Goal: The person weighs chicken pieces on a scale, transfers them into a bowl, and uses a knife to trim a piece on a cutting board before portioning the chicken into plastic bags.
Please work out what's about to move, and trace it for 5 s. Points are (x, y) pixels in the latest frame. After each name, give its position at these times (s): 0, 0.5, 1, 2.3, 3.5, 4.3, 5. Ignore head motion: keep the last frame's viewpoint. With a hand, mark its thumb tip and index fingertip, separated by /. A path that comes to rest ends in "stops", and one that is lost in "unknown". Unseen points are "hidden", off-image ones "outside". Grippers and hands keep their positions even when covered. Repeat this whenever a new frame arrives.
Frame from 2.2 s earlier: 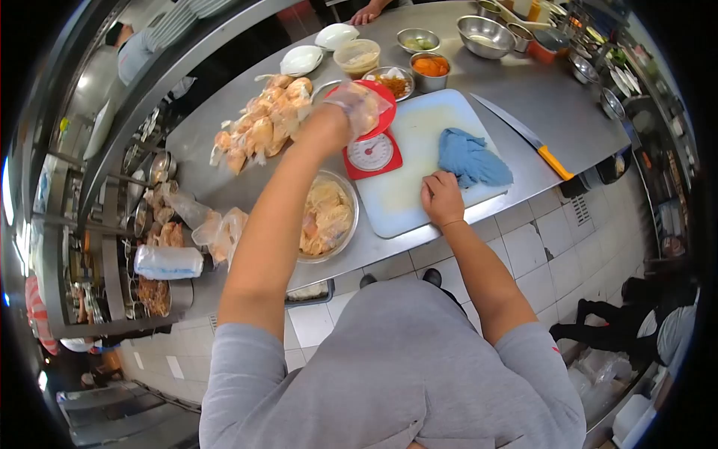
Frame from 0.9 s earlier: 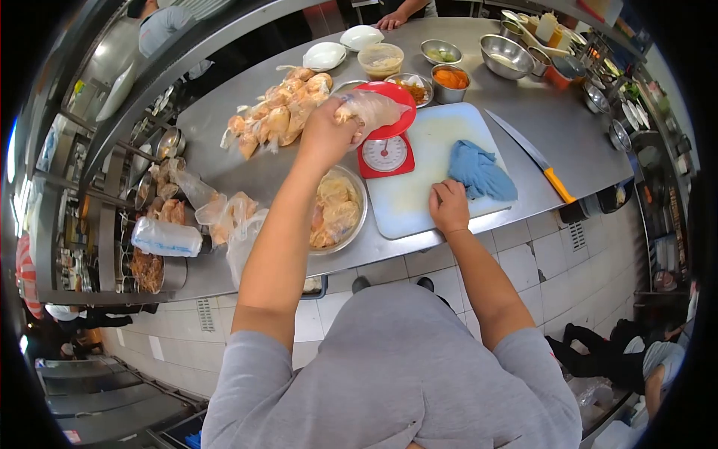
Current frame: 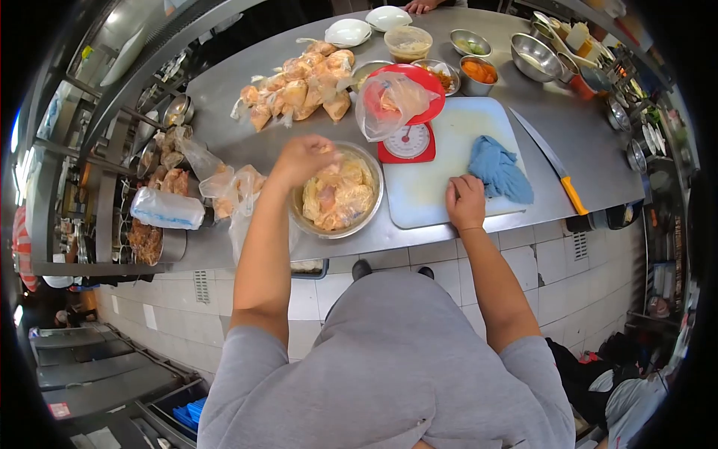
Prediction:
clear plastic portion bag with chicken: (393, 103) (393, 103) (393, 103) (393, 103) (402, 86) (396, 95) (402, 90)
left hand: (335, 152)/(331, 149) (327, 188)/(325, 180) (298, 166)/(299, 152) (291, 168)/(300, 157) (404, 58)/(409, 57) (384, 111)/(389, 102) (397, 83)/(388, 79)

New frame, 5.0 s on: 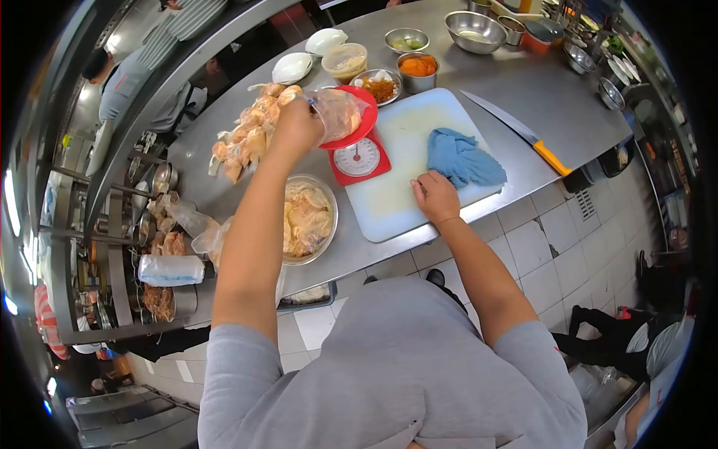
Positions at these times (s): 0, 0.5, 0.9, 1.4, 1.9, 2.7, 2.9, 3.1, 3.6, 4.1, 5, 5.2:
clear plastic portion bag with chicken: (334, 114) (322, 128) (322, 128) (322, 128) (322, 128) (331, 119) (341, 111) (345, 111) (334, 114) (331, 120) (328, 107) (336, 100)
raw chicken piece: hidden hidden hidden hidden (257, 222) (331, 117) hidden hidden hidden hidden hidden hidden
raw chicken piece: hidden hidden hidden hidden hidden hidden hidden hidden hidden hidden (316, 101) (312, 79)
left hand: (321, 112)/(315, 111) (239, 189)/(246, 185) (273, 201)/(273, 197) (307, 236)/(297, 227) (249, 227)/(248, 203) (315, 136)/(315, 132) (342, 114)/(340, 100) (344, 118)/(342, 113) (329, 120)/(325, 116) (314, 127)/(310, 124) (310, 108)/(309, 101) (317, 94)/(307, 90)

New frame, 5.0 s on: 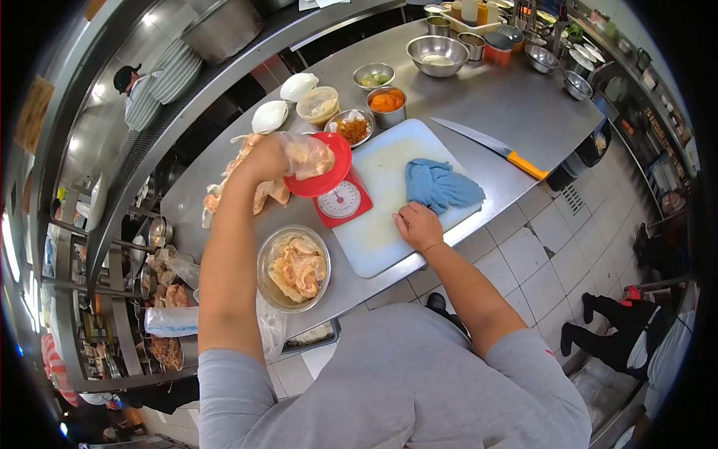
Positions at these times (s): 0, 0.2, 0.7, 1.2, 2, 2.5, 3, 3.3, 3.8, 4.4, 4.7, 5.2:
raw chicken piece: (294, 153) (286, 134) (269, 210) (263, 252) hidden hidden hidden hidden hidden hidden hidden hidden
large raw chicken piece: hidden hidden hidden hidden hidden (264, 281) (266, 276) (276, 256) (271, 260) (263, 265) (250, 198) (291, 175)
left hand: (289, 160)/(288, 153) (293, 148)/(284, 144) (247, 186)/(273, 187) (259, 240)/(269, 239) (272, 270)/(272, 270) (264, 274)/(268, 265) (264, 265)/(264, 260) (269, 243)/(266, 236) (307, 249)/(299, 238) (246, 244)/(259, 239) (235, 178)/(245, 171) (294, 152)/(288, 144)

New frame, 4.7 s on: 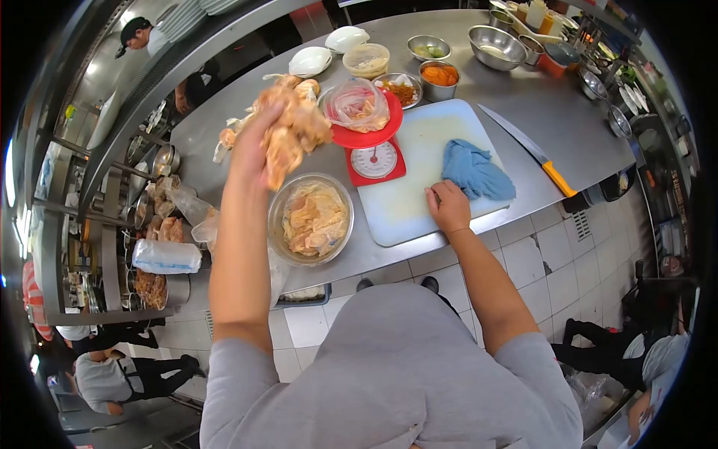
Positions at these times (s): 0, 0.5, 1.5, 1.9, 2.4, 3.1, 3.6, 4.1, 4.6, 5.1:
large raw chicken piece: (291, 132) (339, 119) (309, 132) (356, 108) (351, 112) hidden hidden hidden hidden hidden
left hand: (279, 105)/(291, 101) (350, 95)/(343, 85) (297, 126)/(296, 107) (359, 107)/(356, 94) (347, 118)/(350, 95) (305, 234)/(300, 226) (262, 216)/(260, 204) (301, 216)/(289, 205) (321, 228)/(317, 224) (324, 235)/(327, 230)

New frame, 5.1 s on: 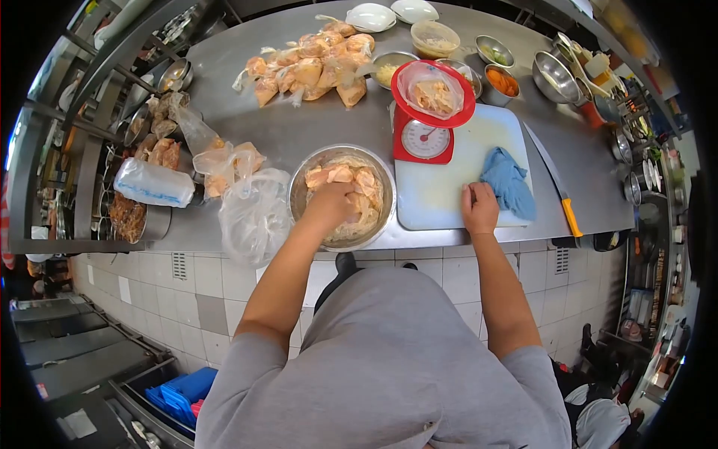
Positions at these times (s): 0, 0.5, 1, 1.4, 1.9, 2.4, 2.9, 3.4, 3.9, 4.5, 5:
raw chicken strip: hidden hidden hidden hidden hidden hidden hidden hidden (297, 157) (320, 181) (437, 202)
marinade-stained plastic bag: hidden hidden hidden (363, 211) (363, 211) (368, 192) (353, 191) (348, 198) (366, 181) stops
left hand: (353, 202)/(356, 196) (334, 181)/(334, 163) (354, 218)/(353, 209) (322, 196)/(332, 179) (321, 188)/(322, 172) (368, 178)/(369, 175) (325, 191)/(330, 177) (311, 181)/(315, 171) (266, 145)/(278, 136) (311, 174)/(307, 163) (441, 188)/(435, 176)

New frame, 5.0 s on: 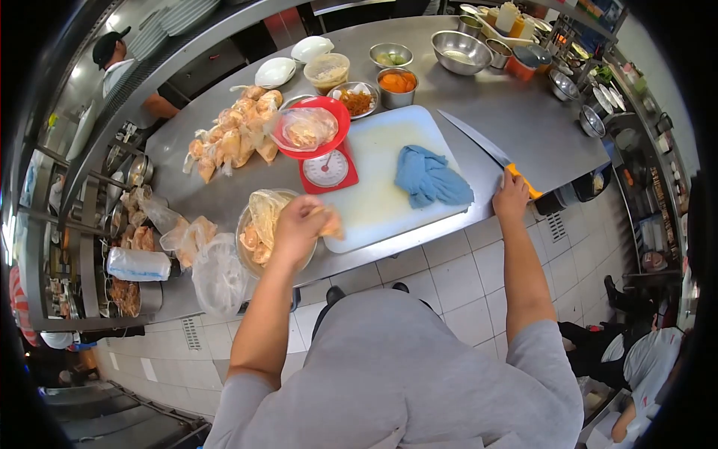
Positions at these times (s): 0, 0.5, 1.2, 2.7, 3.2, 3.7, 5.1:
clear plastic portion bag with chicken: (305, 128) (305, 128) (305, 128) (310, 128) (308, 126) (306, 126) (237, 147)
long knife with yellow handle: (494, 153) (508, 173) (409, 254) (411, 253) (498, 249) (488, 190) (457, 183)
raw chicken strip: (328, 222) (371, 216) (368, 219) (296, 132) hidden hidden hidden
left hand: (326, 210)/(320, 200) (362, 222)/(352, 215) (364, 235)/(360, 223) (291, 140)/(289, 129) (278, 125)/(276, 118) (276, 139)/(270, 140) (183, 92)/(187, 93)
right hand: (504, 186)/(508, 167) (512, 210)/(522, 190) (466, 302)/(445, 279) (461, 292)/(448, 271) (497, 278)/(509, 256) (495, 233)/(503, 209) (434, 278)/(448, 258)

